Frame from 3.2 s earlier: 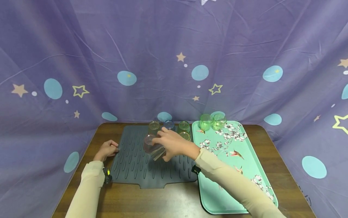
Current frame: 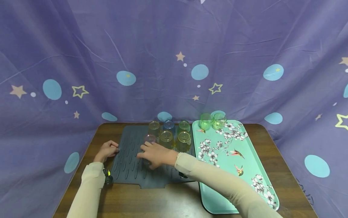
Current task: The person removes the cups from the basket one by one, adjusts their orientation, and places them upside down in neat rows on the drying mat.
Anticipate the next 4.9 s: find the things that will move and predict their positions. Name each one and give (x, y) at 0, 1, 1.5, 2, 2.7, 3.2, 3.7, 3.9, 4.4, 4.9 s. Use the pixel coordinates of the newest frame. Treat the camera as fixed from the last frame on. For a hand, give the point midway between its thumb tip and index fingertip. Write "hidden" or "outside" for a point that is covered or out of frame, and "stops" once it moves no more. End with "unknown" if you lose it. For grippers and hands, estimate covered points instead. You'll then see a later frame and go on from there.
right hand: (139, 162) (215, 105) (221, 115) (220, 120) (218, 121) (218, 123) (217, 122) (218, 123) (222, 120) (218, 113)

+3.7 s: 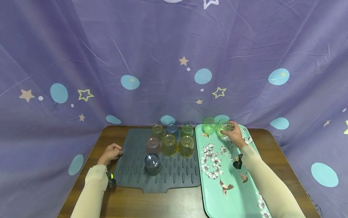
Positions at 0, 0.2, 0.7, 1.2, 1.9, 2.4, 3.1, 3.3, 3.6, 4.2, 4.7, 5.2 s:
green glass cup: (222, 128) (223, 130) (226, 128) (222, 120) (201, 125) (190, 137) (179, 153) (175, 154) (172, 157) (170, 161) stops
right hand: (221, 126) (222, 127) (226, 124) (222, 117) (197, 123) (183, 138) (171, 152) (170, 154) (168, 157) (166, 164) (164, 165) (163, 165)

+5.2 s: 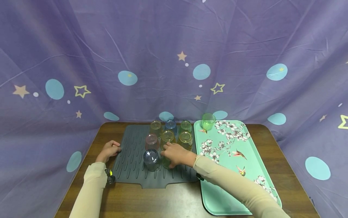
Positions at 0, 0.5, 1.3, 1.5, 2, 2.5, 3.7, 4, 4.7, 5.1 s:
right hand: (162, 162) (160, 161) (161, 157) (163, 148) (181, 120) (199, 108) (207, 118) (207, 120) (206, 123) (206, 125)

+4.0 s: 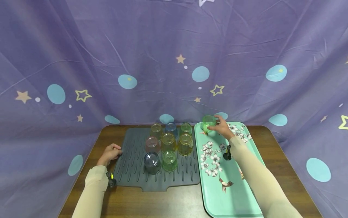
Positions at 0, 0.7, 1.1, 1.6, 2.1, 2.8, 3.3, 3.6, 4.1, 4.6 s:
green glass cup: (209, 124) (208, 124) (208, 126) (208, 130) (209, 131) (202, 134) (196, 148) (193, 154) (188, 160) (186, 161)
right hand: (207, 121) (206, 124) (206, 127) (206, 129) (206, 129) (197, 134) (190, 149) (189, 155) (186, 160) (184, 163)

